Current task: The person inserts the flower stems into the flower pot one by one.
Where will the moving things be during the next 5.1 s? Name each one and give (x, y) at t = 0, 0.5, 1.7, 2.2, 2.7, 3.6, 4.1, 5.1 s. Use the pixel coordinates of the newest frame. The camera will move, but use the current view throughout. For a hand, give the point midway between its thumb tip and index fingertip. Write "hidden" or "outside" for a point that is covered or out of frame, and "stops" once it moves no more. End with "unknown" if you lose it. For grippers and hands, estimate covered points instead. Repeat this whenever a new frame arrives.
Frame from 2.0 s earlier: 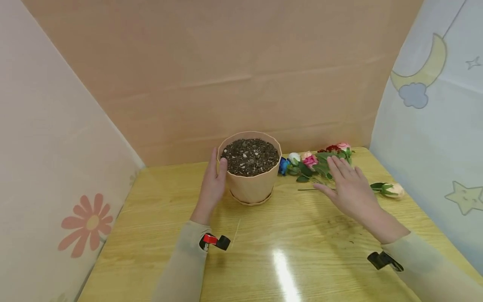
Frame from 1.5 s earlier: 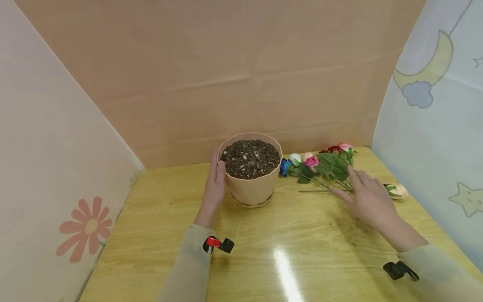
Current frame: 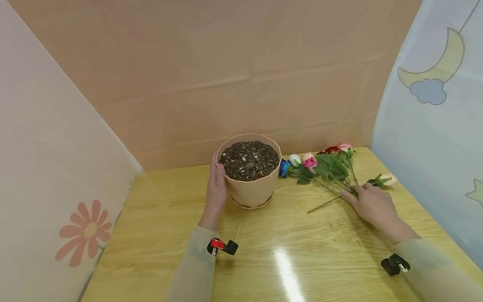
peach rose: (374, 183) (360, 177) (362, 183) (363, 180) (366, 176) (360, 143) (337, 116) (288, 74)
right hand: (356, 191) (357, 188) (368, 200) (371, 194) (376, 189) (365, 158) (341, 134) (281, 104)

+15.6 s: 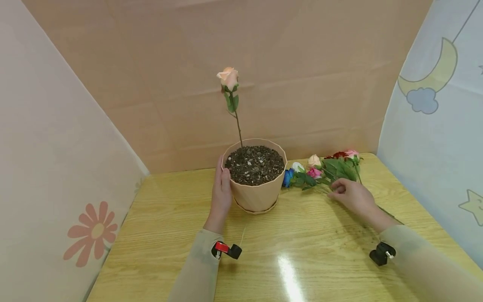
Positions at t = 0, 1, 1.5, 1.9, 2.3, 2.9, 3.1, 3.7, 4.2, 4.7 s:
white rose: (312, 181) (317, 178) (316, 177) (317, 166) (319, 138) (309, 98) (303, 87) (277, 83) (261, 95) (256, 100)
right hand: (335, 194) (345, 200) (341, 199) (339, 191) (333, 166) (311, 130) (303, 122) (275, 115) (259, 124) (257, 129)

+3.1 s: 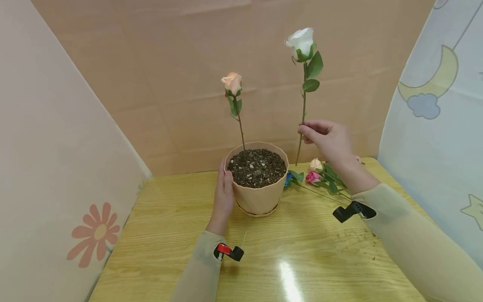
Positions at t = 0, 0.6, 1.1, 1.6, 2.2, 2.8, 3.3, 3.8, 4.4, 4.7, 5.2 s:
white rose: (305, 92) (280, 88) (264, 99) (259, 103) (255, 108) stops
right hand: (305, 126) (278, 119) (262, 128) (260, 133) (258, 140) (258, 142) (256, 143) (256, 139) stops

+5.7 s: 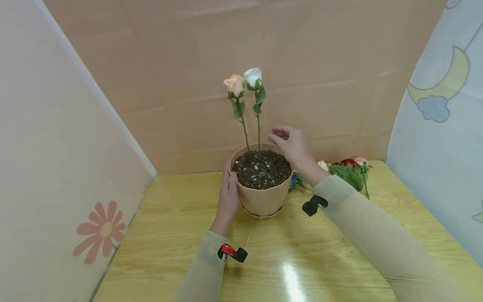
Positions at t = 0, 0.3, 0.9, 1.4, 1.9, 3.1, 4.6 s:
blue rose: (300, 184) (300, 184) (300, 184) (300, 184) (300, 184) (303, 185) (316, 158)
right hand: (274, 133) (290, 134) (321, 155) (331, 176) (334, 191) (332, 201) (335, 179)

